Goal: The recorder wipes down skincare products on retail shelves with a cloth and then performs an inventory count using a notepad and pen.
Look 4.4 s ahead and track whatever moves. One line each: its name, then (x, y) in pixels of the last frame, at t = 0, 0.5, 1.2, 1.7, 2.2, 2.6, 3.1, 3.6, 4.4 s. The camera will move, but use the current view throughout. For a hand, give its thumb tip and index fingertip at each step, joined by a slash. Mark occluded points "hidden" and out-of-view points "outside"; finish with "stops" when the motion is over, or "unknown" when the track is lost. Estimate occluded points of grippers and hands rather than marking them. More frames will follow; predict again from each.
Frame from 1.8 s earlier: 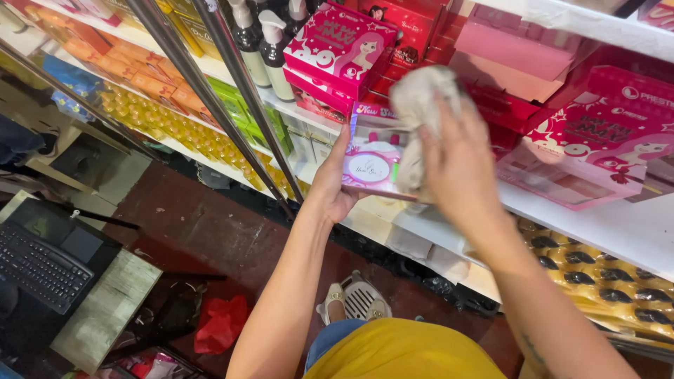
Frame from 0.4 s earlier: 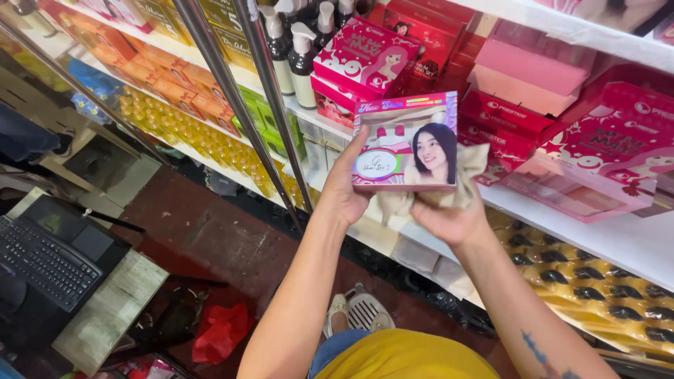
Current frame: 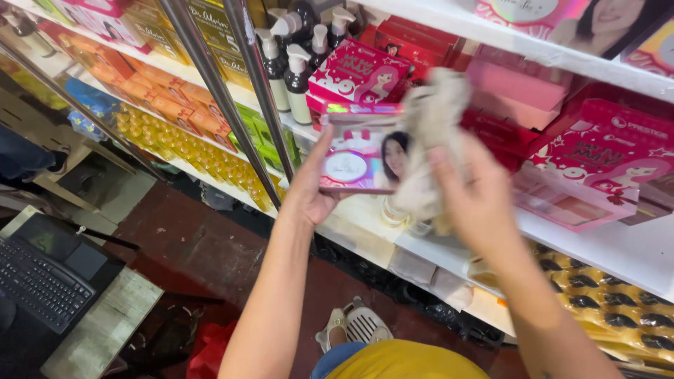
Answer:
beige wiping cloth: (432, 137) (423, 128) outside outside outside outside outside outside outside
pink New Skin set box: (371, 151) (367, 153) outside outside outside outside outside stops
left hand: (328, 128)/(351, 135) (318, 123)/(347, 130) outside outside outside outside outside outside outside
right hand: (439, 154)/(434, 136) (431, 139)/(438, 120) (453, 17)/outside (442, 3)/outside (434, 31)/outside (418, 24)/outside outside outside outside

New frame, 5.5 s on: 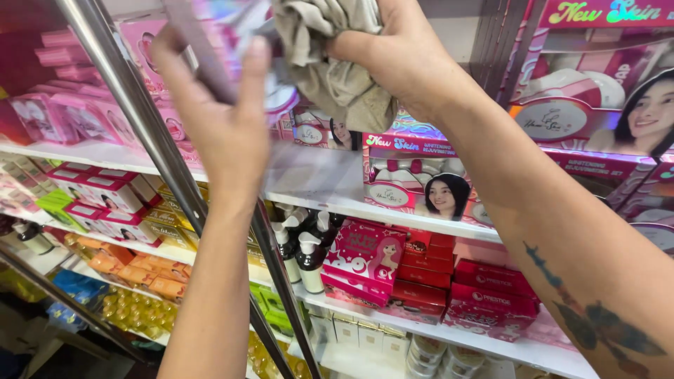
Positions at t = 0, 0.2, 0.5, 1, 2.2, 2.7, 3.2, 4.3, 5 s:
beige wiping cloth: (335, 58) (344, 97) (380, 193) (389, 360) (506, 367) (449, 339) (474, 341) (425, 80) (487, 61)
pink New Skin set box: (240, 47) (241, 124) (318, 269) (420, 343) (446, 357) (422, 348) (381, 351) (413, 18) (436, 22)
left hand: (258, 46)/(194, 17) (190, 126)/(193, 122) (249, 250)/(279, 244) (357, 341)/(373, 325) (402, 338)/(413, 328) (385, 312)/(411, 319) (316, 317)/(346, 307) (370, 2)/outside (409, 13)/outside
right hand: (329, 47)/(320, 14) (341, 35)/(343, 27) (378, 168)/(374, 115) outside/(373, 342) (474, 325)/(450, 318) (452, 347)/(457, 324) (471, 326)/(473, 304) (447, 132)/(412, 76) (423, 79)/(429, 55)

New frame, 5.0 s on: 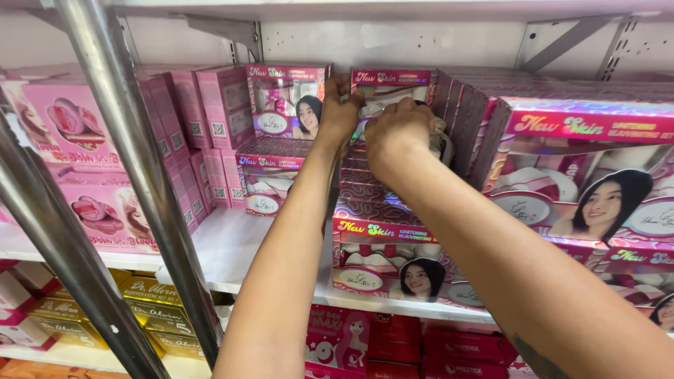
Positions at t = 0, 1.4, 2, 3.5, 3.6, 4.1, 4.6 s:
beige wiping cloth: (437, 135) (404, 179) (403, 179) (232, 190) (231, 197) (265, 208) (247, 213)
pink New Skin set box: (392, 102) (390, 111) (392, 109) (361, 111) stops
pink New Skin set box: (272, 185) (272, 185) (272, 185) (260, 173) (263, 175) (264, 193) (247, 194)
left hand: (360, 92)/(351, 75) (365, 123)/(352, 117) (368, 111)/(355, 111) (258, 207)/(249, 181) (251, 207)/(221, 172) (239, 185)/(217, 178) (228, 188)/(209, 187)
right hand: (384, 149)/(386, 128) (398, 153)/(398, 140) (397, 155)/(396, 143) (227, 228)/(201, 196) (242, 225)/(220, 193) (274, 208)/(311, 183) (239, 249)/(268, 202)

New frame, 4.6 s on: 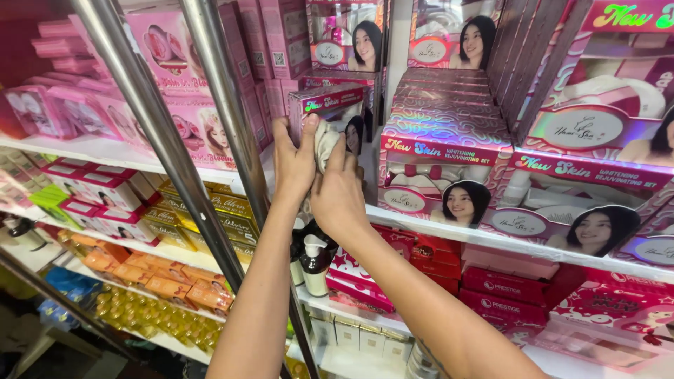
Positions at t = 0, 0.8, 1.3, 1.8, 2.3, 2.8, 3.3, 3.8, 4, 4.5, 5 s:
beige wiping cloth: (326, 144) (409, 278) (363, 359) outside (396, 357) (370, 374) (362, 374) (406, 346) (357, 373) (459, 374) outside
pink New Skin set box: (330, 124) (327, 310) (371, 349) (381, 341) (375, 364) (374, 361) (401, 357) (381, 369) (398, 359) (400, 362) (386, 346)
left hand: (312, 118)/(294, 119) (272, 294)/(299, 284) (325, 328)/(352, 323) (338, 347)/(355, 339) (329, 343)/(350, 347) (334, 343)/(360, 345) (351, 351)/(362, 342) (340, 342)/(362, 349) (352, 349)/(365, 344) (362, 341)/(379, 341) (350, 330)/(340, 330)
right hand: (318, 177)/(347, 135) (418, 278)/(403, 242) outside/(364, 341) outside/(347, 356) (400, 350)/(396, 315) outside/(374, 351) outside/(362, 353) (406, 354)/(407, 320) outside/(363, 357) (442, 335)/(417, 331) (430, 358)/(424, 367)

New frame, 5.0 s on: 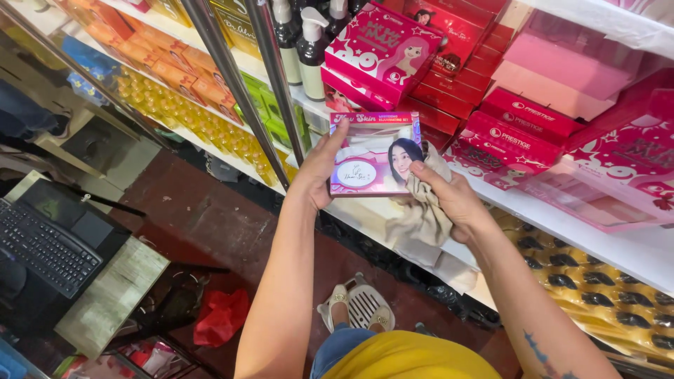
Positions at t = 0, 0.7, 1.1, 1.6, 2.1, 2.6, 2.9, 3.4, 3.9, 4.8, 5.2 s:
beige wiping cloth: (425, 205) (401, 121) outside hidden outside outside outside outside outside outside outside
pink New Skin set box: (377, 155) (369, 164) (331, 53) hidden outside outside outside outside outside outside outside
left hand: (343, 126)/(336, 135) (340, 110)/(352, 125) outside/(298, 0) unknown
right hand: (417, 167)/(409, 178) (393, 151)/(421, 104) (407, 55)/outside unknown

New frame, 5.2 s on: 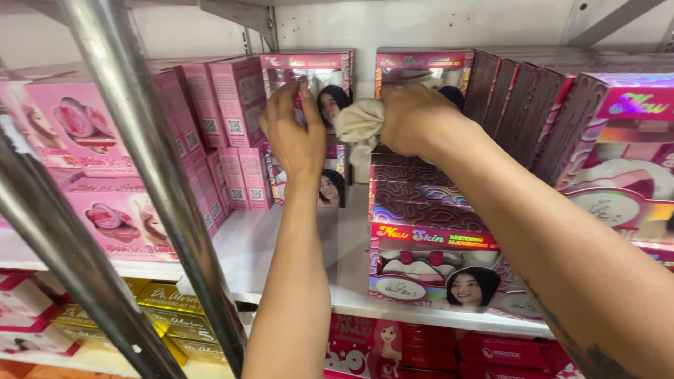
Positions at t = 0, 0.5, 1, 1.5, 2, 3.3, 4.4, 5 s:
beige wiping cloth: (361, 122) (335, 143) (352, 126) (342, 122) (335, 167) outside outside outside
pink New Skin set box: (311, 89) (304, 88) (311, 84) (301, 81) (156, 191) outside outside outside
left hand: (307, 92)/(302, 84) (297, 119)/(269, 90) (307, 116)/(262, 84) (282, 114)/(238, 86) (120, 181)/(98, 160) outside outside outside
right hand: (397, 124)/(388, 98) (344, 141)/(350, 82) (342, 106)/(352, 91) (341, 98)/(329, 81) (364, 100)/(350, 112) outside/(432, 368) outside outside

